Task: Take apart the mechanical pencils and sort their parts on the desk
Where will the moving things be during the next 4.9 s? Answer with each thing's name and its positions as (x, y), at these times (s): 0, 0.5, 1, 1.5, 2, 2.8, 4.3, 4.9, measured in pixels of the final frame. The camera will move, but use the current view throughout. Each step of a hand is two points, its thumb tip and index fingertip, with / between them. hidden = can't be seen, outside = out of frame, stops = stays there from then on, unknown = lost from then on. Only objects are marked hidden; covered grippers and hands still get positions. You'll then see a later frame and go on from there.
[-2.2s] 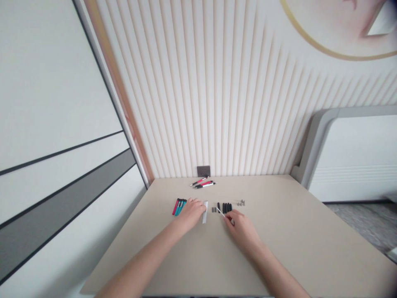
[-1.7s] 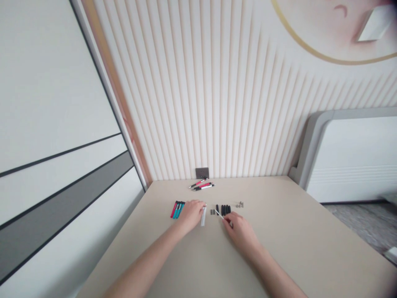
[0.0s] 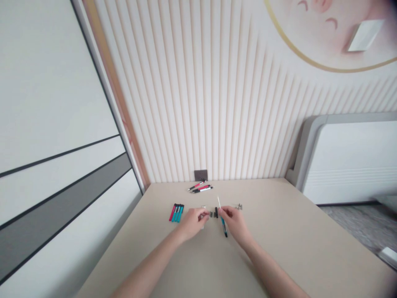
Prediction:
teal pencil barrel with black end: (224, 227) (202, 208) (192, 203) (194, 204) (198, 207) (195, 212) (166, 205) (168, 208)
thin white refill tube: (220, 204) (204, 191) (215, 192) (207, 216) (203, 219) stops
left hand: (208, 216)/(211, 217) (203, 214)/(203, 209) (192, 207)/(192, 205) (195, 210)/(195, 205) (197, 213)/(200, 207) (192, 208)/(191, 203) (168, 205)/(171, 201) (171, 208)/(173, 206)
right hand: (219, 209)/(217, 214) (204, 193)/(201, 198) (214, 192)/(213, 194) (207, 214)/(206, 209) (206, 209)/(204, 207) (198, 221)/(197, 221) (197, 214)/(194, 214) (204, 205)/(199, 203)

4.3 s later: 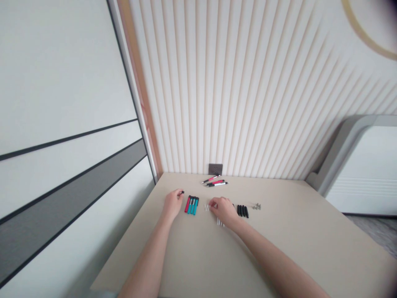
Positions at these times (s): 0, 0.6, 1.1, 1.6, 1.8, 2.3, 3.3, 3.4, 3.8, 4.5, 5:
teal pencil barrel with black end: (181, 195) (182, 198) (183, 198) (184, 200) stops
white mechanical pencil with black grip: (218, 184) (218, 184) (217, 184) (218, 185) (219, 186) (225, 205) (225, 203) (225, 203) (226, 202) (227, 205) (228, 205)
small silver pencil tip: hidden hidden (205, 186) (207, 185) (208, 185) (210, 206) (209, 202) (210, 203) (210, 203) (212, 206) (212, 206)
left hand: (182, 195)/(185, 191) (185, 198)/(187, 196) (185, 199)/(187, 196) (185, 196)/(187, 196) (188, 193)/(191, 192) (211, 207)/(214, 206) (210, 204)/(212, 203) (210, 205)/(212, 204) (210, 205)/(211, 205) (212, 207)/(214, 207) (213, 208)/(213, 210)
right hand: (213, 207)/(210, 207) (221, 199)/(215, 196) (228, 184)/(224, 183) (226, 185)/(225, 186) (230, 188)/(228, 190) (238, 207)/(234, 206) (242, 200)/(239, 212) (242, 200)/(240, 212) (244, 199)/(243, 212) (241, 201)/(241, 214) (240, 203)/(238, 208)

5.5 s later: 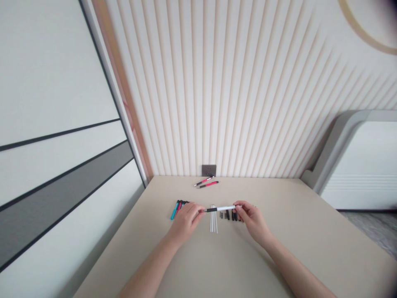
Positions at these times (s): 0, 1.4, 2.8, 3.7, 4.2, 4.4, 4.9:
white mechanical pencil with black grip: (222, 209) (223, 220) (219, 243) (219, 243) (221, 242) (221, 242) (223, 229)
small silver pencil tip: (205, 211) (206, 216) (217, 225) (243, 208) (257, 215) stops
left hand: (203, 213)/(204, 213) (205, 216)/(205, 219) (218, 230)/(215, 235) (216, 240)/(209, 242) (210, 253)/(202, 247) (208, 252)/(202, 248) (209, 235)/(205, 234)
right hand: (237, 207)/(233, 207) (227, 221)/(226, 226) (221, 233)/(216, 229) (247, 214)/(243, 213) (259, 216)/(259, 217) (257, 214)/(258, 215) (260, 211)/(259, 208)

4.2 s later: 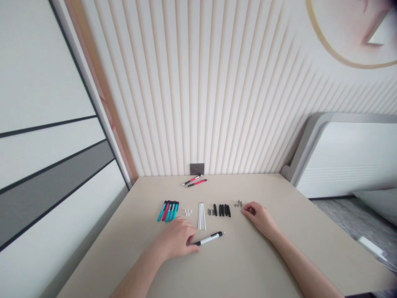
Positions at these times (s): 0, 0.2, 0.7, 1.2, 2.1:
white mechanical pencil with black grip: (208, 239) (208, 239) (210, 226) (206, 217) (211, 218)
left hand: (198, 251)/(190, 246) (196, 250)/(190, 247) (198, 234)/(193, 233) (196, 223)/(192, 222) (198, 222)/(198, 223)
right hand: (245, 211)/(245, 211) (243, 209)/(244, 209) (245, 206)/(245, 203) (214, 216)/(211, 218) (219, 216)/(215, 219)

